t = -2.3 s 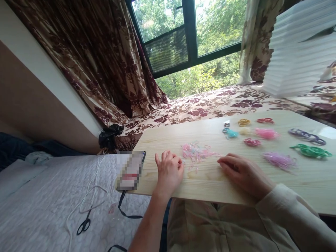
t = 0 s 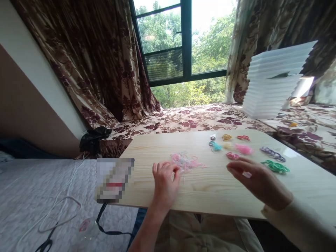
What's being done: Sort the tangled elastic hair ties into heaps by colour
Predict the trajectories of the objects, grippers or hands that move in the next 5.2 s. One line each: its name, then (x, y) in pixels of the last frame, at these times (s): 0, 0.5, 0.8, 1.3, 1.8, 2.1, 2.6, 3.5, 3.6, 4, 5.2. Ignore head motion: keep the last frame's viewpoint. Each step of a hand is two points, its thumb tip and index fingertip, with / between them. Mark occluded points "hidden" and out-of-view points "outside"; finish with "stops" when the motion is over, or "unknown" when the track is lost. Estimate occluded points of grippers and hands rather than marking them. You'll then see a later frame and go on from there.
thin yellow hair tie: (227, 167) (220, 142) hidden hidden hidden hidden hidden hidden hidden hidden hidden
thin purple hair tie: hidden hidden hidden hidden hidden hidden hidden (181, 180) (181, 180) (192, 179) (256, 173)
left hand: (177, 170)/(181, 171) (170, 172)/(175, 170) (171, 172)/(176, 170) (178, 179)/(180, 172) (181, 178)/(179, 167) (188, 177)/(188, 166) (180, 183)/(183, 175) (179, 177)/(182, 181) (179, 177)/(182, 181) (188, 179)/(191, 184) (182, 179)/(185, 180)
right hand: (229, 166)/(226, 167) (218, 140)/(220, 142) (223, 138)/(224, 139) (209, 166)/(203, 166) (205, 169)/(201, 169) (206, 169)/(203, 168) (207, 168)/(203, 168) (207, 170)/(202, 170) (206, 170)/(201, 171) (202, 175)/(198, 175) (259, 171)/(257, 173)

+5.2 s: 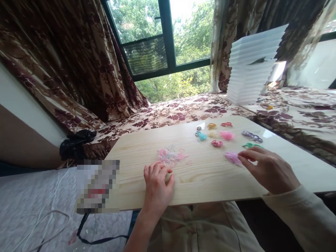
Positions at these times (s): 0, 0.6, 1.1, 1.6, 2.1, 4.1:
left hand: (169, 173)/(172, 173) (169, 173)/(172, 174) (170, 173)/(174, 170) (167, 173)/(171, 167) stops
right hand: (239, 154)/(238, 156) (242, 156)/(241, 158) (222, 165)/(218, 165) (194, 161)/(189, 159) (193, 162)/(190, 159) unknown

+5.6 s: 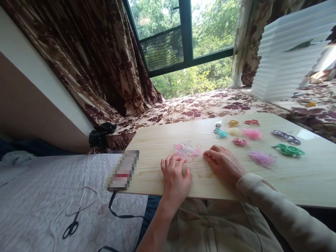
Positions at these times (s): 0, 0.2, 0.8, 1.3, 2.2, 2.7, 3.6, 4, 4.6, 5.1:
thin pink hair tie: (203, 155) (205, 156) (206, 157) (205, 160) (204, 162) (204, 162) (203, 162) (202, 164) (201, 163) (204, 160)
thin pink hair tie: hidden hidden (201, 161) (197, 171) stops
right hand: (206, 155)/(203, 156) (209, 154)/(206, 156) (213, 155)/(208, 156) (212, 157)/(207, 159) (212, 158)/(207, 160) (212, 159)/(204, 160) (208, 160)/(202, 159) (205, 161)/(204, 163) (203, 162)/(202, 164) (205, 158)/(205, 163)

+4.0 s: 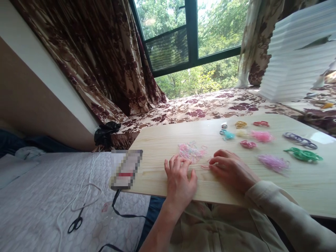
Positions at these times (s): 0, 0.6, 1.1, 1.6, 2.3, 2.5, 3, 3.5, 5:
thin pink hair tie: (207, 166) (206, 166) (209, 163) (210, 164) (215, 164) (248, 157) (268, 135) (270, 133) hidden
right hand: (211, 164)/(210, 165) (209, 164)/(207, 166) (210, 160)/(210, 166) (213, 163)/(212, 166) (217, 160)/(219, 167) (249, 157)/(250, 160) (267, 133)/(270, 138) (270, 128)/(273, 133) (212, 158)/(212, 162)

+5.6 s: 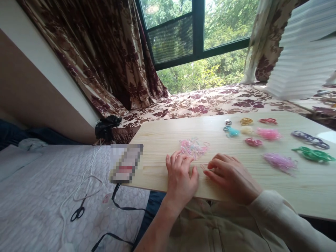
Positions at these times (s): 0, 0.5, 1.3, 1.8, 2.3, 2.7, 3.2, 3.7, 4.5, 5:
thin pink hair tie: (203, 169) (204, 171) (212, 165) (290, 141) hidden hidden hidden hidden hidden hidden
thin pink hair tie: hidden hidden hidden hidden hidden hidden hidden (208, 162) (208, 164) (202, 165)
left hand: (192, 167)/(195, 159) (192, 166)/(195, 159) (192, 167)/(195, 159) (192, 166)/(196, 161) (192, 166)/(195, 162) (191, 167)/(195, 162) (193, 167)/(197, 161) (193, 167)/(197, 160) (194, 167)/(198, 160) (197, 168)/(201, 165)
right hand: (206, 169)/(210, 172) (207, 168)/(207, 169) (214, 163)/(216, 171) (285, 140)/(285, 146) unknown

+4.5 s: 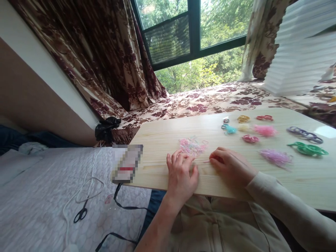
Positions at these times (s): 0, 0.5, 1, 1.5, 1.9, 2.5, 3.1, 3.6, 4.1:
thin pink hair tie: (207, 162) (201, 163) (199, 163) (199, 164) (196, 168) (200, 162) (263, 146) (270, 125) hidden
left hand: (193, 165)/(196, 158) (196, 166)/(200, 163) (192, 163)/(196, 165) (192, 163)/(197, 167) (188, 162)/(194, 174) (189, 160)/(193, 172) (191, 162)/(195, 163) stops
right hand: (211, 158)/(211, 163) (205, 161)/(205, 167) (205, 163)/(201, 162) (202, 163)/(202, 170) (198, 165)/(197, 177) (201, 163)/(200, 168) (265, 143)/(264, 146) (269, 121)/(270, 124) (283, 130)/(281, 131)

